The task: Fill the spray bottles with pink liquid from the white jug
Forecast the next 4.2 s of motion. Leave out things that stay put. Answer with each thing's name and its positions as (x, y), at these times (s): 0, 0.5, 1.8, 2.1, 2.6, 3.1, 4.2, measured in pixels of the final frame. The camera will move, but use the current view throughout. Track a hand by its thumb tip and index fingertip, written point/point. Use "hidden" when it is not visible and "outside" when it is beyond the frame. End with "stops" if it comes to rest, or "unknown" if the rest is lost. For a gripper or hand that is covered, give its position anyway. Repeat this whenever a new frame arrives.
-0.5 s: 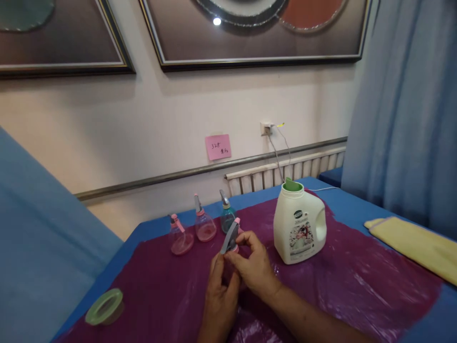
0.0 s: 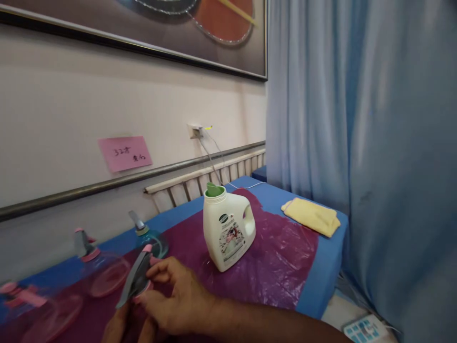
clear pink spray bottle: (140, 314) (152, 335) (155, 328) (166, 324) (172, 327) stops
grey and pink spray head with tube: (139, 275) (148, 287) (151, 282) (158, 279) (154, 285) stops
right hand: (115, 319)/(143, 281) (139, 320)/(154, 295) (140, 319)/(154, 290) (162, 304)/(166, 289) (203, 268)/(192, 275) (192, 296)/(185, 306) (170, 281)/(179, 294)

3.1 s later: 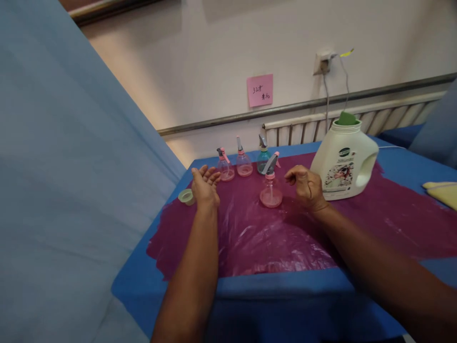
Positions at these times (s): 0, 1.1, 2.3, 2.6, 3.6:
left hand: (192, 168)/(207, 168) (244, 189)/(240, 178) (267, 209)/(259, 180) (272, 213)/(282, 195) (273, 207)/(274, 214)
right hand: (299, 171)/(286, 181) (287, 159)/(284, 173) (276, 197)/(278, 169) (275, 201)/(266, 184) (271, 202)/(267, 201)

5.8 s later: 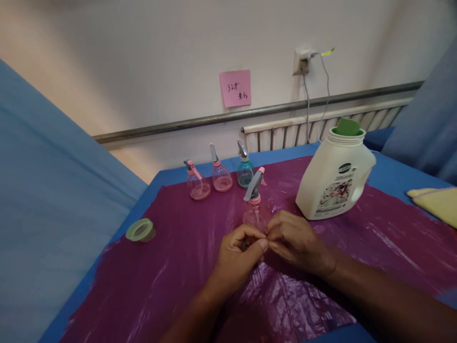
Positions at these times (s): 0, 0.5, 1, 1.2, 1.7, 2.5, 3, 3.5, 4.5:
left hand: (271, 241)/(264, 244) (261, 228)/(259, 225) (261, 226)/(258, 219) (257, 224)/(256, 222) (254, 222)/(251, 224) (251, 220)/(249, 227) (253, 225)/(250, 228) (254, 226)/(249, 225) (263, 229)/(244, 201)
right hand: (264, 241)/(272, 245) (266, 226)/(264, 224) (271, 214)/(264, 212) (273, 213)/(265, 211) (271, 215)/(264, 212) (271, 215)/(264, 214) (271, 216)/(265, 214) (272, 216)/(265, 214) (270, 216)/(268, 212)

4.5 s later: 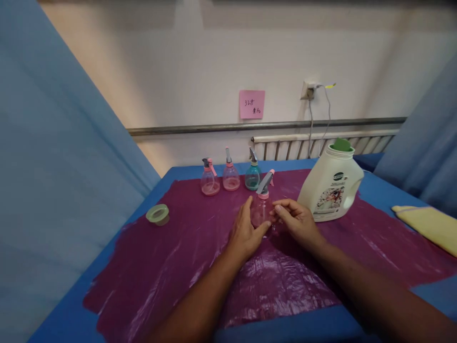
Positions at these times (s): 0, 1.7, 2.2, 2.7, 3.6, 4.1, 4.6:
grey and pink spray head with tube: (266, 183) (263, 190) (270, 192) (275, 172) (211, 239) (195, 244) (180, 249)
right hand: (275, 206)/(273, 206) (257, 198)/(266, 176) (258, 202)/(266, 178) (260, 186)/(267, 171) (215, 231)/(197, 232) unknown

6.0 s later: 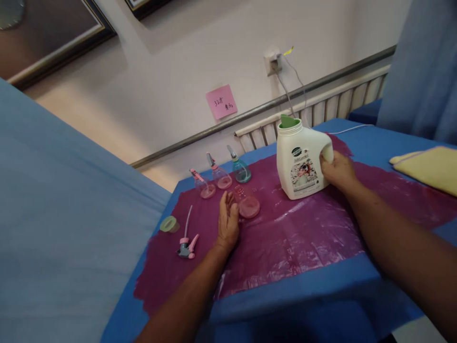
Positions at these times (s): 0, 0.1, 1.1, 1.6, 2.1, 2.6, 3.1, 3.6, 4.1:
white jug with green spout: (302, 160) (302, 160) (302, 160) (302, 160) (302, 161) (302, 164) (318, 151) (288, 169) (286, 170)
left hand: (234, 204)/(227, 193) (214, 203)/(218, 193) unknown

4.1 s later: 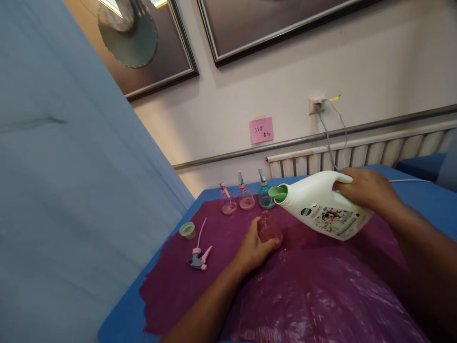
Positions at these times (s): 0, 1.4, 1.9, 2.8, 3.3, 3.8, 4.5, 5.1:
clear pink spray bottle: (269, 231) (245, 231) (245, 218) stops
white jug with green spout: (325, 205) (324, 211) (321, 211) stops
left hand: (280, 242)/(266, 218) (251, 240)/(239, 213) (247, 235)/(242, 206) (243, 239)/(243, 210) (242, 240)/(244, 210) (240, 239)/(244, 210) (238, 237)/(246, 210) (236, 236)/(246, 209)
right hand: (333, 183)/(340, 186) (327, 187)/(335, 190) (325, 187)/(331, 189) (326, 190)/(330, 192) (326, 191)/(330, 193) (322, 192)/(327, 192) stops

